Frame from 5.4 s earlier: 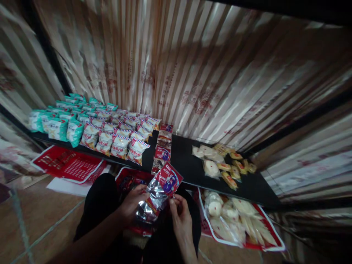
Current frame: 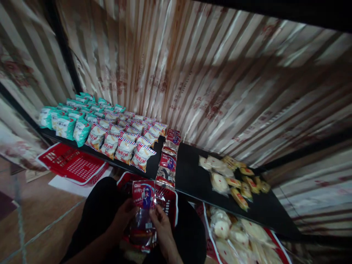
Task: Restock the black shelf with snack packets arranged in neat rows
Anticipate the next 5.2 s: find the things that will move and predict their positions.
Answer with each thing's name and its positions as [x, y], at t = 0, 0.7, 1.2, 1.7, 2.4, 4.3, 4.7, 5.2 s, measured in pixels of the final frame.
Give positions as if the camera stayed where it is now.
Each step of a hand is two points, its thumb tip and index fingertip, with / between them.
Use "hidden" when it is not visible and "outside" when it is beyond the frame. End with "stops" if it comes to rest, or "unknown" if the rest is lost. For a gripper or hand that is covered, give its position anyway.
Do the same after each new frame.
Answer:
red and silver snack packet: [143, 208] [168, 193] [176, 163] [170, 158] [169, 156] [170, 151] stops
red and silver snack packet: hidden hidden hidden hidden hidden [142, 213] [139, 215] [161, 205]
left hand: [141, 207]/[139, 205] [166, 184]/[165, 179] [169, 168]/[170, 161] [166, 164]/[167, 157] [166, 166]/[165, 157] unknown
right hand: [152, 210]/[150, 204] [178, 193]/[178, 186] [183, 161]/[186, 158] [177, 155]/[180, 153] [174, 156]/[177, 153] [150, 211]/[150, 208] [149, 216]/[151, 206] [167, 212]/[167, 202]

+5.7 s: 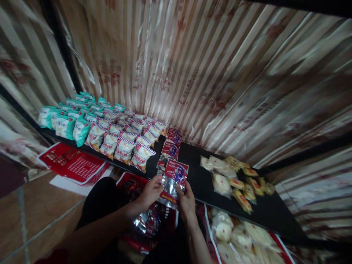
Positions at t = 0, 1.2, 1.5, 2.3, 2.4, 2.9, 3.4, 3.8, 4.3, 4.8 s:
red and silver snack packet: [173, 182] [168, 167] [168, 167] [168, 166] [168, 165] [170, 155] stops
red and silver snack packet: hidden hidden hidden hidden hidden [141, 217] [142, 213] [143, 215] [142, 214] [167, 183]
left hand: [163, 187]/[165, 179] [161, 173]/[163, 164] [162, 173]/[164, 164] [162, 172]/[163, 165] [157, 177]/[160, 171] [137, 211]/[141, 206] [138, 214]/[139, 209] [141, 209]/[137, 214] [135, 222]/[134, 219] [160, 189]/[159, 180]
right hand: [178, 184]/[180, 178] [170, 169]/[176, 164] [170, 169]/[176, 165] [171, 169]/[176, 164] [172, 171]/[177, 165] [150, 211]/[151, 206] [146, 209]/[147, 208] [148, 212]/[146, 210] [148, 219]/[145, 219] [174, 189]/[174, 183]

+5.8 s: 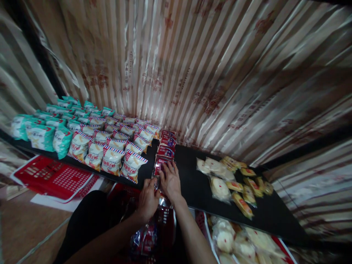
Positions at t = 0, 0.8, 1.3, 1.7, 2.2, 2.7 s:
left hand: [155, 191]/[157, 179] [156, 190]/[158, 182] [138, 199]/[143, 197] [127, 226]/[129, 219] [131, 227]/[133, 223] [132, 229]/[130, 226]
right hand: [162, 171]/[163, 164] [159, 165]/[160, 161] [155, 208]/[149, 205] [142, 230]/[142, 223] [141, 225]/[141, 220] [143, 226]/[143, 221]

